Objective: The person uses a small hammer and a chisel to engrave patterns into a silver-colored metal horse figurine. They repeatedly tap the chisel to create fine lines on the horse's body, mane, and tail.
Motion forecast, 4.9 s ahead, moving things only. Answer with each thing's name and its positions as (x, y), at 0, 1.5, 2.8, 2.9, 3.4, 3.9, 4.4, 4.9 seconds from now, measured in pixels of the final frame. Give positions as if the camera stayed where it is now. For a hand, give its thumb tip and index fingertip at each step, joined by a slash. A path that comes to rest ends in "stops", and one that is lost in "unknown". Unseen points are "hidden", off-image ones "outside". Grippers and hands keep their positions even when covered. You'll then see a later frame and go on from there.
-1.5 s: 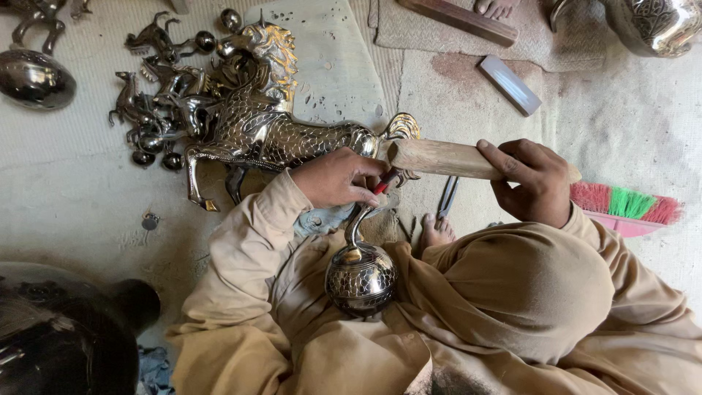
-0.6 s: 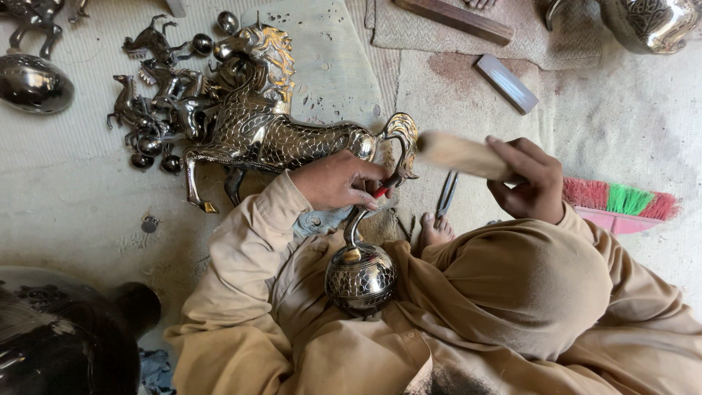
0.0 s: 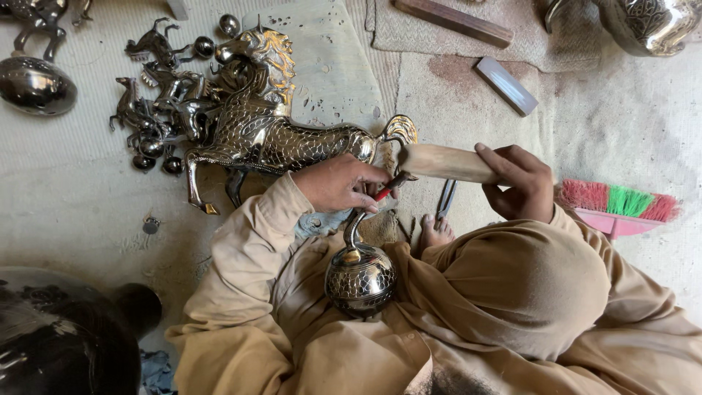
wooden mallet stick: (466, 166) (489, 169) (464, 174) (462, 172) (472, 169) (464, 171) (454, 177) (465, 172)
small chisel with red grip: (383, 193) (380, 199) (376, 201) (376, 200) (376, 201) stops
left hand: (377, 213)/(395, 184) (375, 218)/(389, 197) (371, 220)/(386, 198) (370, 220)/(384, 197) (368, 220)/(379, 195) stops
right hand: (484, 180)/(481, 150) (480, 181)/(490, 148) (480, 168)/(478, 162) (473, 188)/(471, 153) (473, 185)/(477, 147) (491, 173)/(486, 158) (473, 190)/(461, 158) (471, 188)/(470, 157)

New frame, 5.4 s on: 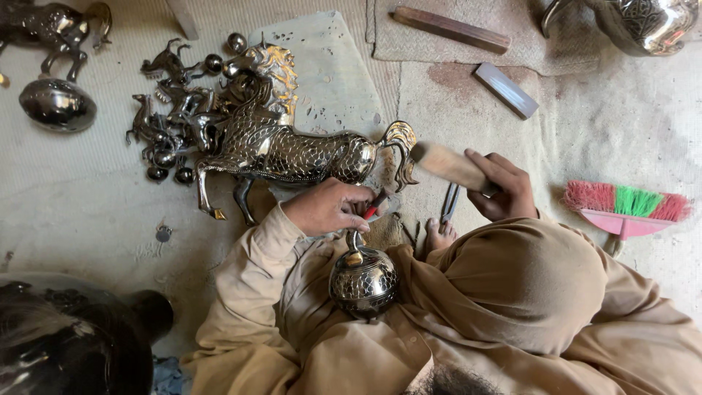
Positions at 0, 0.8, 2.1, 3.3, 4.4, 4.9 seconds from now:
wooden mallet stick: (464, 172) (450, 177) (449, 171) (440, 169) stops
small chisel with red grip: (371, 211) (368, 214) (363, 214) stops
left hand: (368, 231)/(381, 204) (367, 233)/(372, 212) (365, 229)/(371, 207) (360, 231)/(359, 219) (362, 228)/(363, 201) (362, 228)/(366, 203)
right hand: (472, 191)/(468, 153) (467, 188)/(449, 160) (462, 189)/(448, 152) (463, 177)/(435, 147) (461, 181)/(431, 153) (461, 186)/(437, 147)

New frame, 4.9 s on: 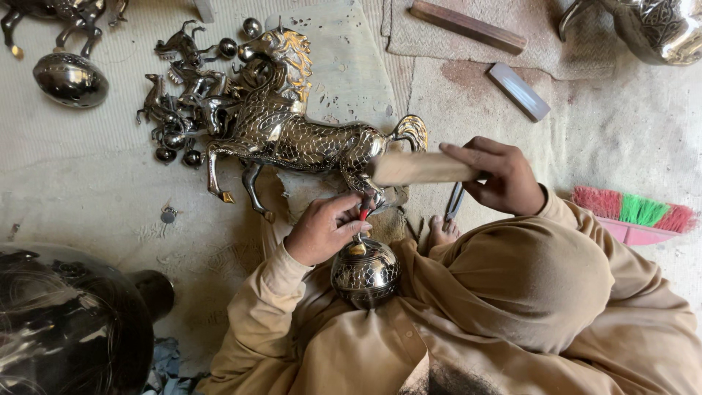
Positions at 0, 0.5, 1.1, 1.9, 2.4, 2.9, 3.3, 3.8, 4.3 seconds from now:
wooden mallet stick: (444, 168) (445, 142) (426, 130) (442, 138) (446, 145) (439, 147) (443, 139) (480, 122) (478, 119)
small chisel with red grip: (364, 213) (279, 175) (180, 133) hidden hidden (368, 100) (390, 96) (391, 99) (390, 103)
large engraved metal horse figurine on a ball base: (308, 145) (308, 145) (302, 137) (300, 92) stops
left hand: (367, 224)/(372, 199) (294, 176)/(292, 169) (193, 136)/(199, 135) (285, 265)/(305, 232) (355, 291)/(369, 276) (376, 114)/(375, 94) (391, 111)/(396, 81) (389, 115)/(398, 85) (390, 119)/(396, 89)
right hand: (468, 185)/(445, 145) (451, 165)/(447, 124) (411, 161)/(413, 148) (421, 152)/(427, 147) (429, 168)/(431, 154) (450, 178)/(452, 134) (457, 165)/(453, 128) (492, 155)/(499, 108) (486, 162)/(499, 112)

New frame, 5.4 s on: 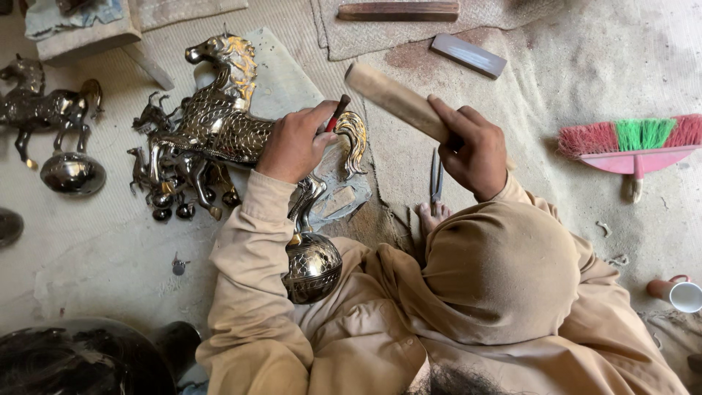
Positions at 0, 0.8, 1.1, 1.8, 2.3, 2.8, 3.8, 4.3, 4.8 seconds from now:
wooden mallet stick: (418, 112) (412, 119) (412, 117) (416, 113) (408, 118) (410, 126) (410, 122) (410, 128) (404, 125)
small chisel with red grip: (332, 123) (332, 128) (331, 129) (329, 129) (325, 132) (324, 135) (321, 139) (318, 141) (315, 144)
left hand: (333, 137)/(338, 102) (334, 140)/(339, 108) (332, 140)/(335, 112) (329, 141)/(337, 110) (327, 144)/(330, 116) (327, 147)/(332, 119) (323, 149)/(328, 122) (321, 152)/(321, 127) (319, 153)/(321, 124)
right hand: (448, 141)/(433, 100) (443, 148)/(431, 104) (443, 147)/(432, 107) (439, 146)/(434, 102) (438, 148)/(425, 106) (434, 144)/(417, 113) (430, 152)/(424, 109) (431, 144)/(412, 115) (431, 148)/(414, 111)

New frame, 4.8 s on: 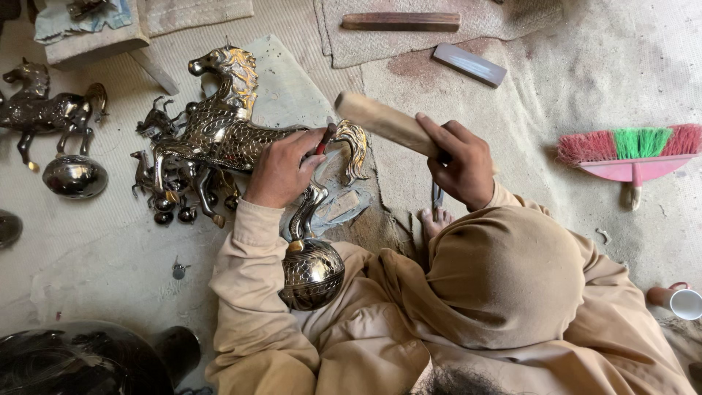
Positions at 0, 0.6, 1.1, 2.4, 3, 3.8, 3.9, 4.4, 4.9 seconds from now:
wooden mallet stick: (409, 132) (411, 136) (393, 120) (356, 133) (361, 149) (376, 151) (386, 151) (378, 151) (378, 147)
small chisel with red grip: (321, 148) (320, 149) (313, 151) (161, 209) (293, 164) stops
large engraved metal horse figurine on a ball base: (250, 146) (250, 146) (250, 146) (279, 102) (267, 116) stops
left hand: (325, 158)/(328, 129) (324, 158)/(323, 137) (319, 161)/(315, 139) (175, 203)/(169, 197) (301, 170)/(293, 148) (302, 177)/(297, 159) (304, 177)/(296, 161) (302, 177)/(298, 154) (298, 174)/(295, 155)
right hand: (434, 155)/(419, 118) (433, 149)/(411, 120) (428, 147)/(405, 101) (356, 172)/(370, 147) (389, 180)/(367, 136) (401, 155)/(385, 133) (403, 151)/(380, 139) (398, 155)/(378, 135) (399, 156)/(375, 134)

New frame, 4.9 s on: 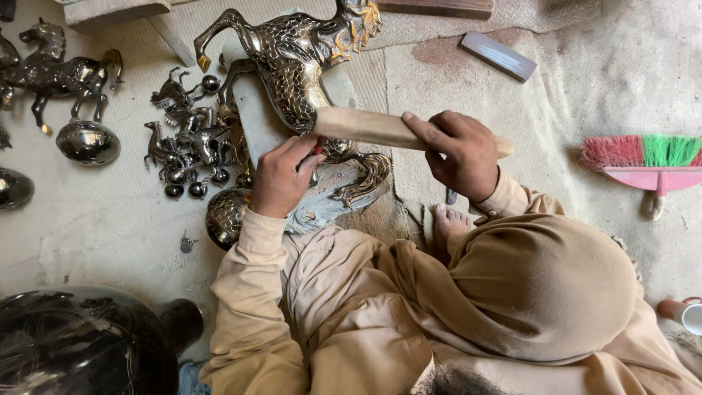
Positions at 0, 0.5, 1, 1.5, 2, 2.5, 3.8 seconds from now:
wooden mallet stick: (409, 133) (400, 122) (409, 129) (398, 121) (408, 131) (396, 126) (404, 137)
small chisel with red grip: (318, 149) (315, 150) (314, 149) (315, 153) (317, 154) (314, 156) (310, 162)
left hand: (322, 156)/(321, 136) (321, 157)/(317, 125) (321, 158)/(313, 136) (322, 161)/(315, 140) (320, 163)/(314, 139) (320, 163)/(313, 142) (318, 170)/(310, 149)
right hand: (429, 144)/(408, 118) (432, 150)/(413, 104) (431, 140)/(402, 111) (432, 149)/(411, 102) (431, 143)/(406, 110) (430, 154)/(406, 109) (426, 152)/(399, 118)

